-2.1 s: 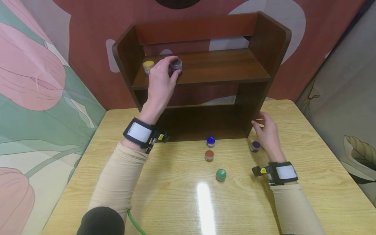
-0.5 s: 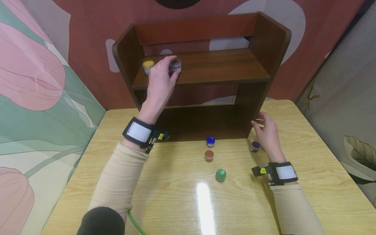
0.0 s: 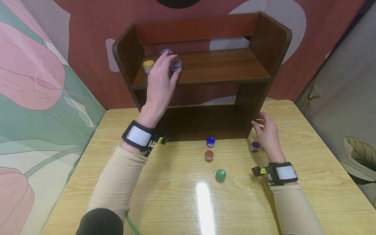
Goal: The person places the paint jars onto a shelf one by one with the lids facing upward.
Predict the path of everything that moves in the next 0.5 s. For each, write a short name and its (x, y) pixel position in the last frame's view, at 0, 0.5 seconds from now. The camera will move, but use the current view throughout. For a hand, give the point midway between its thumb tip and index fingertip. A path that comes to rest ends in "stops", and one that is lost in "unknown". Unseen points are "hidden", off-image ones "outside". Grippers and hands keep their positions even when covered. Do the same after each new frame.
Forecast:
left hand: (180, 63) (183, 73)

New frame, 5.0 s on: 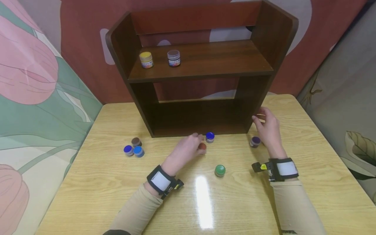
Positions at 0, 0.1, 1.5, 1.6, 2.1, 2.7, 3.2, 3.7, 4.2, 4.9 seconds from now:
orange-red paint jar: (202, 148) (202, 148) (203, 146) (203, 146) (204, 140) (205, 134) (204, 134) (204, 133) (203, 131) (203, 125)
left hand: (206, 149) (206, 148) (211, 147) (211, 146) (213, 141) (210, 133) (209, 134) (208, 133) (208, 130) (207, 123)

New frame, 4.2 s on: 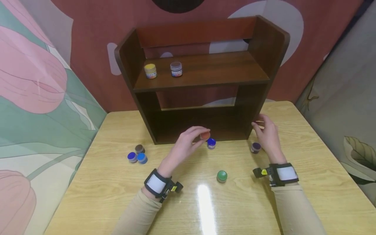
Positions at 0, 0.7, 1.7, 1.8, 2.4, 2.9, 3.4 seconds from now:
orange-red paint jar: (204, 136) (205, 130) (206, 113) (206, 112) (197, 96) (198, 88) (201, 82)
left hand: (209, 136) (208, 129) (209, 113) (209, 112) (201, 96) (201, 88) (204, 83)

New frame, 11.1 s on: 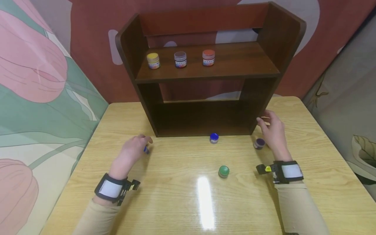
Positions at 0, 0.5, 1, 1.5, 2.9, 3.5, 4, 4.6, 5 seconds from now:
light blue paint jar: (146, 151) (146, 151) (151, 148) (153, 149) (154, 147) stops
left hand: (150, 148) (147, 150) (154, 148) (156, 148) (158, 147) stops

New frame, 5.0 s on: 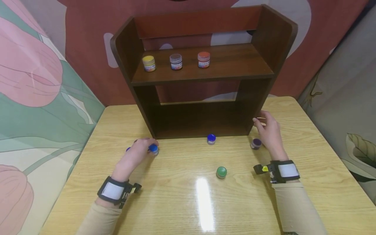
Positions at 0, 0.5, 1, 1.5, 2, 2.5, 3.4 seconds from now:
light blue paint jar: (153, 149) (155, 142) (156, 138) (163, 133) (172, 126) (177, 119) (190, 108)
left hand: (158, 150) (159, 143) (161, 138) (167, 133) (176, 126) (181, 119) (193, 108)

